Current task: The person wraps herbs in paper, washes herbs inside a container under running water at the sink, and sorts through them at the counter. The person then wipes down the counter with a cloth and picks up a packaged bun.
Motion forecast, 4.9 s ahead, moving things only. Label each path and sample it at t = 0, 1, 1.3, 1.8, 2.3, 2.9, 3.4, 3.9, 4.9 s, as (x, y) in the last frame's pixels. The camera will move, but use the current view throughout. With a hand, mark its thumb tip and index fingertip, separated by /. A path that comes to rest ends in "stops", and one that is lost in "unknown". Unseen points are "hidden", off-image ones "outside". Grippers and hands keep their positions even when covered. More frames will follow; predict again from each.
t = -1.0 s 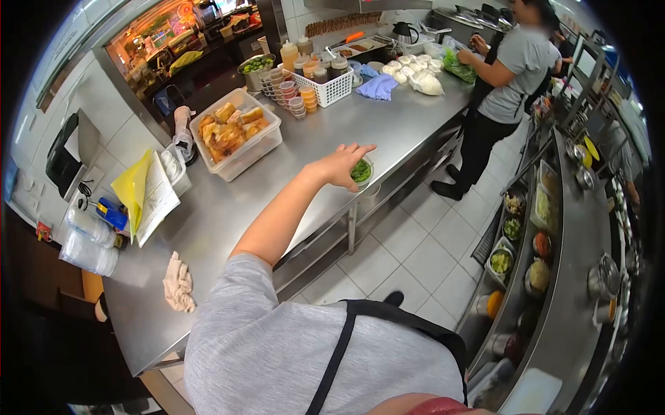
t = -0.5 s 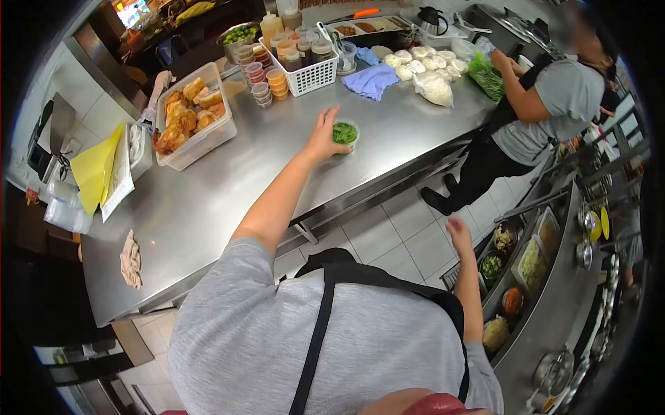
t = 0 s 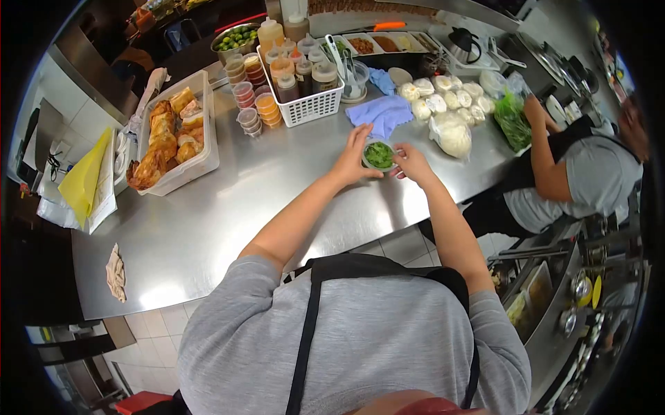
small clear tub of chopped green herbs: (379, 156) (402, 71) (409, 69) stops
lavender cleaning cloth: (380, 114) (380, 114) (380, 114) (380, 114) (357, 148) (323, 140) (335, 140) (390, 224) (351, 186)
left hand: (381, 177)/(370, 125) (360, 154)/(343, 129) (360, 154)/(343, 129) unknown
right hand: (394, 156)/(395, 147) (412, 67)/(413, 67) (392, 77)/(391, 75) (381, 90)/(384, 83) (362, 143)/(362, 134) (377, 198)/(377, 173) (448, 262)/(447, 246) (457, 303)/(454, 292) (355, 189)/(350, 176)

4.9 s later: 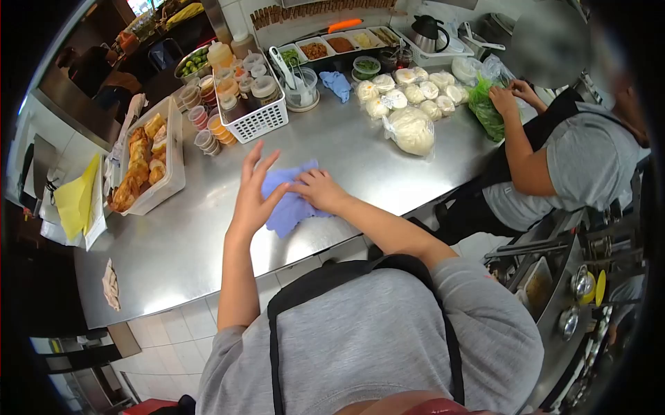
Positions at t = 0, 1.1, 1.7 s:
lavender cleaning cloth: (294, 197) (428, 170) (294, 144)
left hand: (287, 187)/(280, 154) (412, 189)/(425, 179) (369, 152)/(350, 131)
right hand: (300, 200)/(295, 187) (439, 201)/(433, 182) (425, 126)/(427, 118)

